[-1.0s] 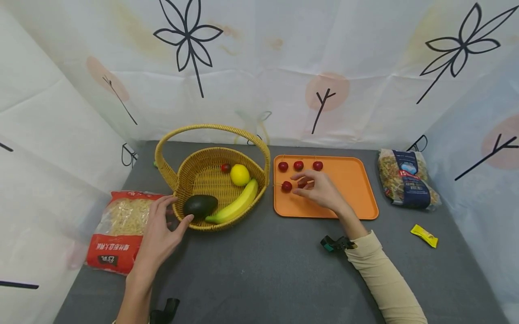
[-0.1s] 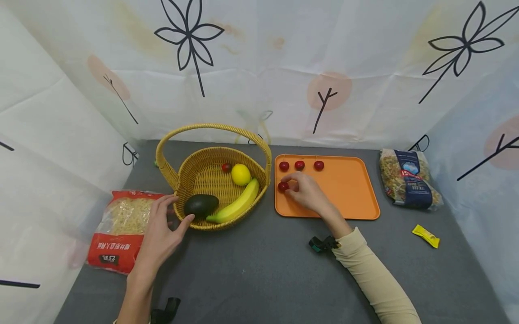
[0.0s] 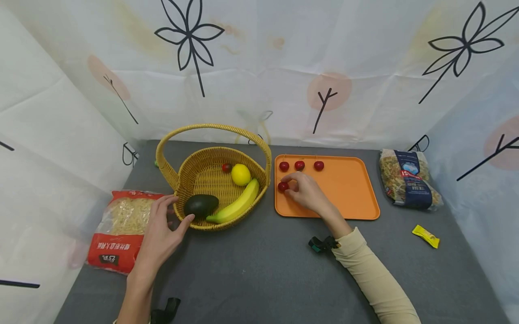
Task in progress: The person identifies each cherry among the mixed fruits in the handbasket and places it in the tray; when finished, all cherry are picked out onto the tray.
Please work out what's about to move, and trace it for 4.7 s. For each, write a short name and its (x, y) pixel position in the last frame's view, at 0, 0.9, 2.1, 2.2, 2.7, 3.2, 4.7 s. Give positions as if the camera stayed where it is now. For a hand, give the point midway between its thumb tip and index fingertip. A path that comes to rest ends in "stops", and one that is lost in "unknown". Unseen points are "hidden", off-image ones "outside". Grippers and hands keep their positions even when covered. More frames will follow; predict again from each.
red cherry: (226, 167) (226, 167) hidden hidden (210, 171) (206, 172) (303, 186)
right hand: (283, 187) (272, 186) (202, 166) (203, 166) (204, 173) (201, 175) (300, 190)

